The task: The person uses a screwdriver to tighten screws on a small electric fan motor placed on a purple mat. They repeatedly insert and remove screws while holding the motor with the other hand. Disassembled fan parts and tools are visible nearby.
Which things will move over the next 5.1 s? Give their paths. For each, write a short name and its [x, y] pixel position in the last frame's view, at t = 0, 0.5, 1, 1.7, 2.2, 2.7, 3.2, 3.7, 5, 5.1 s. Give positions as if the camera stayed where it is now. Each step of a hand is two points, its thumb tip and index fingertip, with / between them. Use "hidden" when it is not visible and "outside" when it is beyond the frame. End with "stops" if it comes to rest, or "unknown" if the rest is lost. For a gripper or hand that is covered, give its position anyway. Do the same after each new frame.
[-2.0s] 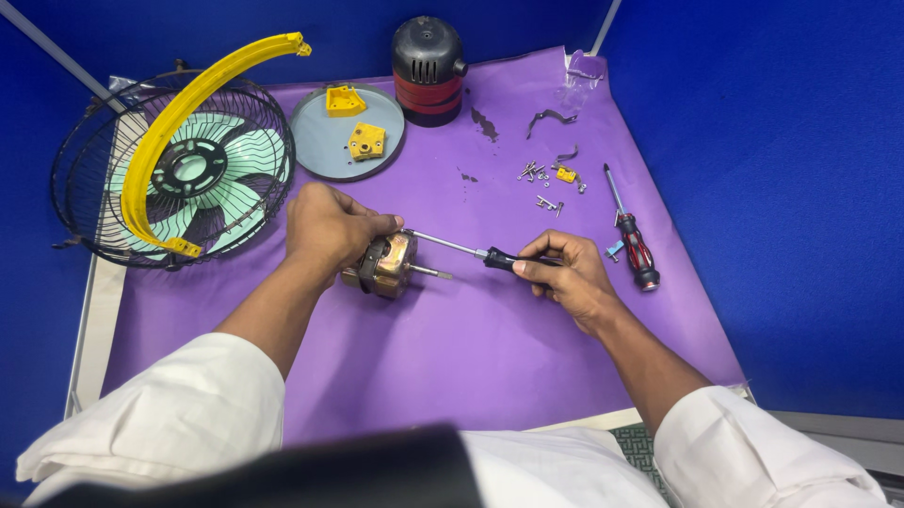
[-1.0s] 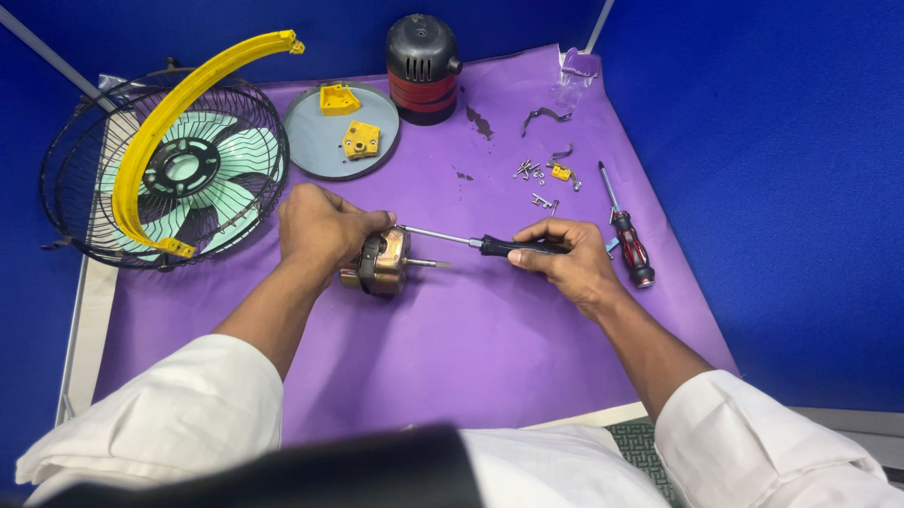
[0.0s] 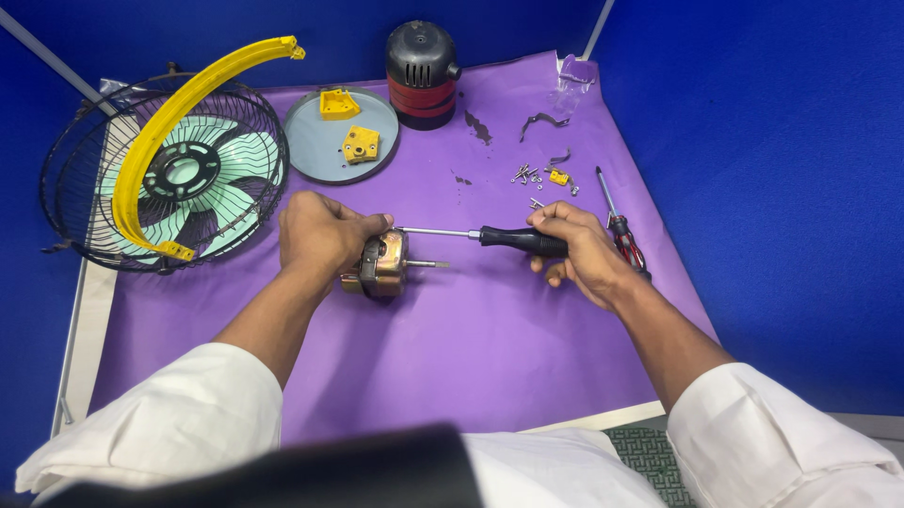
right hand: [539, 217]/[530, 227] [536, 216]/[531, 215] [538, 208]/[540, 221] [537, 204]/[541, 212] [545, 196]/[537, 218] [537, 208]/[532, 206] [533, 213]/[529, 206] [534, 196]/[535, 206] [542, 205]/[536, 203] [541, 197]/[541, 211]

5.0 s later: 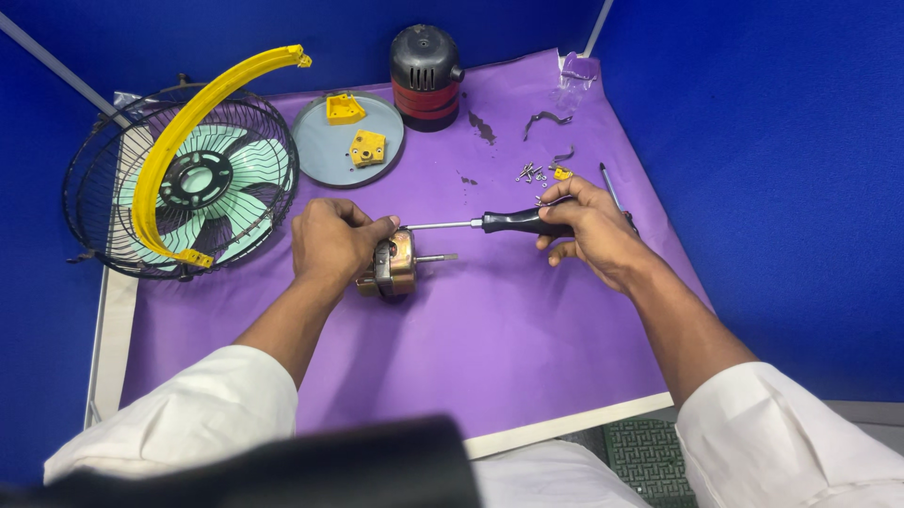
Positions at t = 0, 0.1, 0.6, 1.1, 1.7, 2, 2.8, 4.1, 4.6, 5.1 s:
right hand: [547, 204]/[541, 202] [546, 196]/[546, 210] [540, 195]/[542, 211] [535, 200]/[534, 205] [542, 189]/[537, 202] [540, 185]/[540, 205] [536, 193]/[538, 207] [535, 208]/[533, 211] [538, 197]/[540, 218] [535, 197]/[536, 221]

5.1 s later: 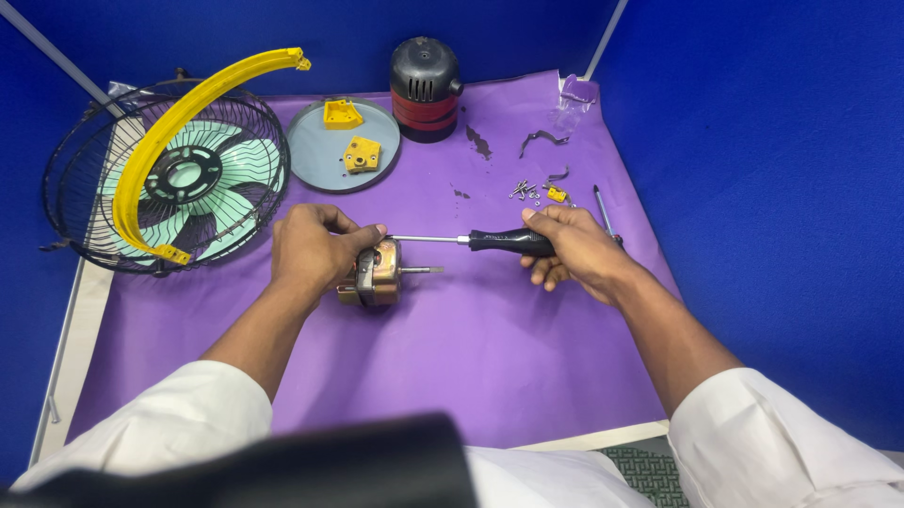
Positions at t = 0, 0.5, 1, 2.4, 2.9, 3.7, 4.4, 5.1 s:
right hand: [526, 215]/[526, 239] [524, 216]/[526, 233] [525, 228]/[522, 229] [521, 233]/[523, 226] [523, 223]/[526, 235] [522, 220]/[526, 231] [522, 229]/[521, 226] [521, 216]/[525, 230]

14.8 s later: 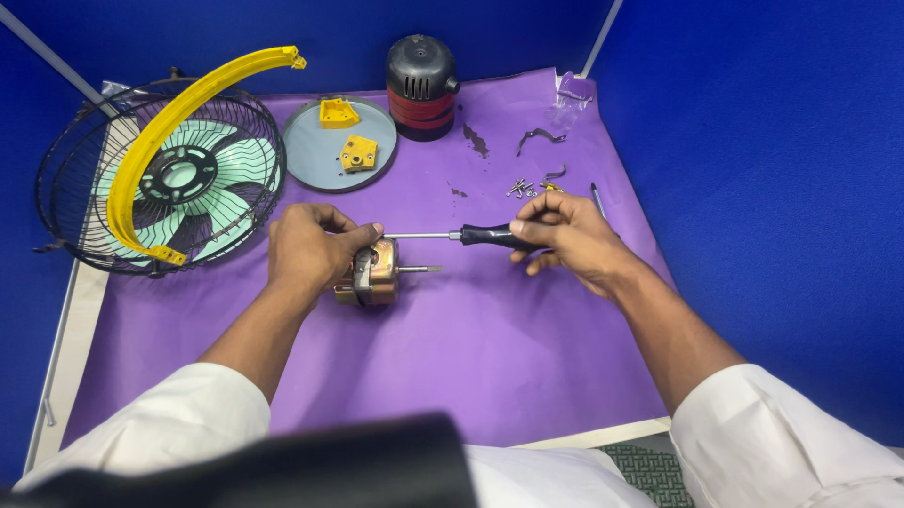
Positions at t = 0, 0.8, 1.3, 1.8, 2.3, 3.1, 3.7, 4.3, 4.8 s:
right hand: [517, 226]/[519, 225] [519, 219]/[518, 219] [517, 211]/[521, 229] [518, 207]/[519, 231] [515, 210]/[516, 223] [516, 204]/[517, 227] [510, 214]/[510, 212] [518, 210]/[517, 226] [519, 217]/[512, 214]

